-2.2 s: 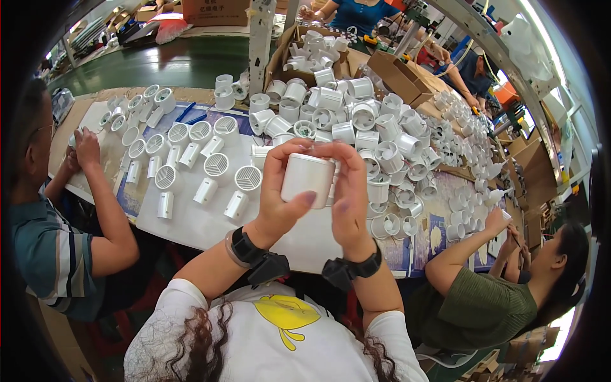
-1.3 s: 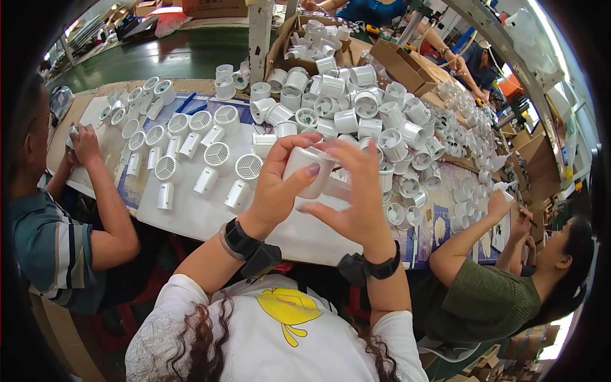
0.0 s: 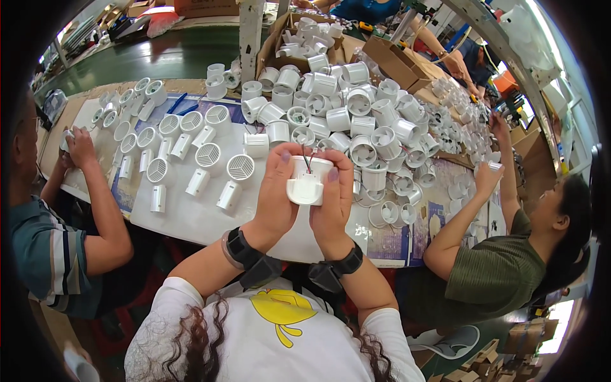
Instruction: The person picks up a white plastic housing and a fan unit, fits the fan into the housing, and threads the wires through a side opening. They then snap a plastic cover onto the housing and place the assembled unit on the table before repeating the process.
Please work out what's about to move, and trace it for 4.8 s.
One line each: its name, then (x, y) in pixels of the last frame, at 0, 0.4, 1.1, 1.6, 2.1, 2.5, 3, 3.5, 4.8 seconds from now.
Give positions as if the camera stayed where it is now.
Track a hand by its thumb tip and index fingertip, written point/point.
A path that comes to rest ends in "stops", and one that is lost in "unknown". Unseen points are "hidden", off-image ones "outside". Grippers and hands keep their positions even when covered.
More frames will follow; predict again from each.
white fan housing with fan fitted: (308, 180) (312, 190) (334, 174) (327, 184) (338, 176) (331, 170) (321, 181) (307, 161) (164, 79)
left hand: (279, 155)/(305, 147) (323, 229)/(300, 158) (347, 207)/(319, 144) (330, 211)/(319, 162) (339, 204)/(322, 159) (331, 199)/(312, 150) (310, 176)/(321, 168) (289, 164)/(295, 139) (170, 83)/(165, 77)
right hand: (332, 175)/(318, 154) (354, 171)/(320, 161) (372, 164)/(342, 152) (338, 190)/(329, 151) (364, 161)/(329, 142) (358, 160)/(320, 143) (334, 161)/(304, 155) (331, 160)/(333, 144) (320, 203)/(316, 193)

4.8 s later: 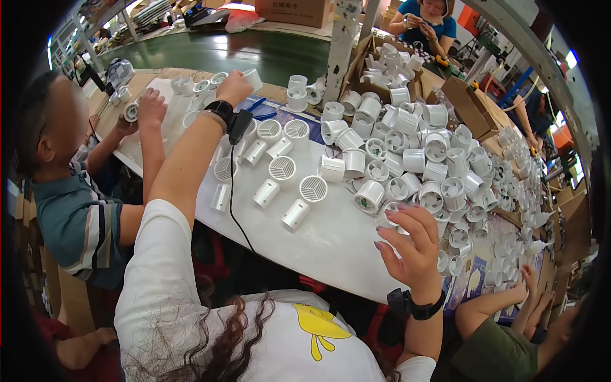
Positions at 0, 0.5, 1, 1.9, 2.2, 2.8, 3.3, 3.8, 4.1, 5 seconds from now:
white fan housing with fan fitted: (249, 82) (227, 78) (236, 83) stops
white fan housing with grille and handle: (294, 133) (294, 133) (294, 133) (371, 194) (374, 198) (357, 239) (353, 215) (354, 218) (349, 233) (332, 215)
white cylindrical fan unit with wires: (453, 192) (453, 192) (453, 192) (453, 192) (453, 192) (453, 192) (455, 186) (410, 219) (392, 231) (364, 237)
left hand: (247, 83)/(241, 76) (227, 81)/(219, 76) (269, 83)/(252, 63) (353, 166)/(391, 153) (354, 170)/(389, 168) (352, 239)/(360, 189) (341, 208)/(363, 198) (341, 185)/(377, 198) (339, 206)/(353, 215) (317, 185)/(348, 204)
right hand: (383, 241)/(383, 232) (386, 239)/(386, 232) (380, 240)/(381, 236) (370, 240)/(389, 207) (369, 232)/(394, 209) (460, 235)/(464, 218) (455, 193)/(463, 163) (408, 230)/(417, 209) (386, 248)/(401, 223) (350, 243)/(367, 225)

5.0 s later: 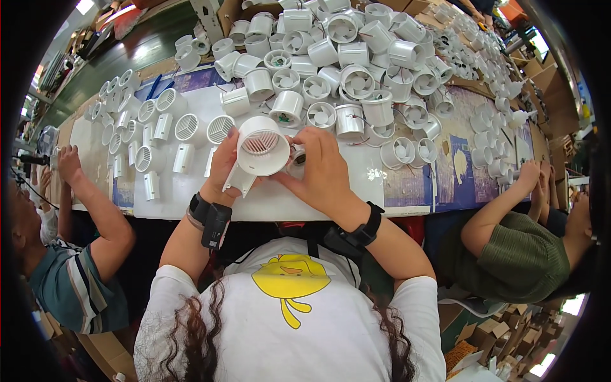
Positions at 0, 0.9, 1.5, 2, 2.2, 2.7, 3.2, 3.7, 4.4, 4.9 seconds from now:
white fan housing with grille and handle: (261, 148) (257, 145) (270, 138) (280, 143) (278, 142) (276, 140) (275, 137) (277, 137) stops
left hand: (225, 126)/(273, 130) (238, 138)/(260, 135) (251, 133)/(274, 131) (260, 137)/(278, 132) (259, 137)/(277, 130) (255, 134)/(274, 127) (254, 130)/(273, 125) (256, 129)/(273, 129) (257, 129)/(273, 127) (257, 126)/(274, 124)
right hand: (288, 168)/(295, 142) (300, 162)/(297, 156) (294, 166)/(290, 160) (295, 163)/(289, 158) (295, 163)/(287, 158) (290, 161)/(284, 155) (294, 158)/(285, 153) (292, 161)/(280, 154) (290, 161)/(284, 155) (295, 157)/(291, 153)

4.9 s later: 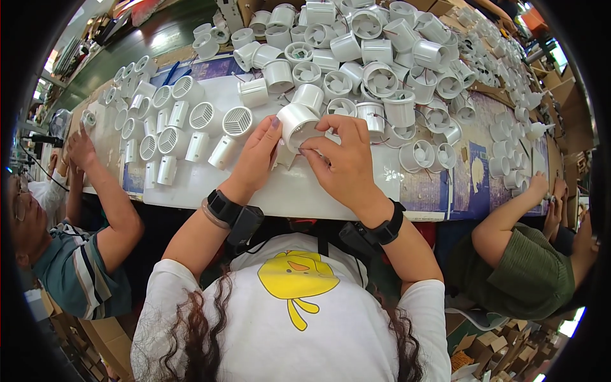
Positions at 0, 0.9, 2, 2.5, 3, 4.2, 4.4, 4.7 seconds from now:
white fan housing with grille and handle: (298, 128) (307, 129) (304, 127) (305, 128) (306, 129) (302, 111) (305, 120) (307, 126)
white cylindrical fan unit with wires: hidden hidden hidden (321, 163) hidden (328, 116) stops
left hand: (274, 118)/(292, 116) (285, 121)/(299, 115) (298, 144)/(301, 116) (293, 149)/(295, 113) (294, 151)/(299, 114) (296, 128)/(306, 104) (296, 131)/(312, 113) (300, 131)/(311, 120)
right hand: (312, 152)/(309, 147) (314, 154)/(304, 144) (313, 150)/(309, 138) (322, 147)/(317, 136) (319, 158)/(306, 144) (336, 134)/(309, 89) (334, 136)/(301, 89) (336, 145)/(300, 96)

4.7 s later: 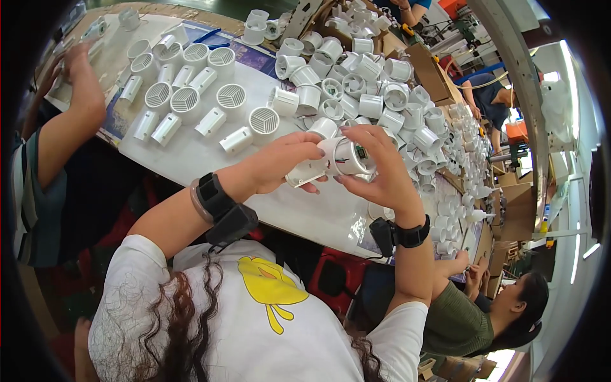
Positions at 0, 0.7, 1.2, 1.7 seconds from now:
white fan housing with grille and handle: (329, 157) (325, 144) (328, 147) (331, 146)
left hand: (325, 158)/(331, 153) (317, 159)/(315, 153) stops
right hand: (345, 181)/(345, 134) (342, 168)/(344, 123) (347, 164)/(348, 122) (352, 168)/(345, 130)

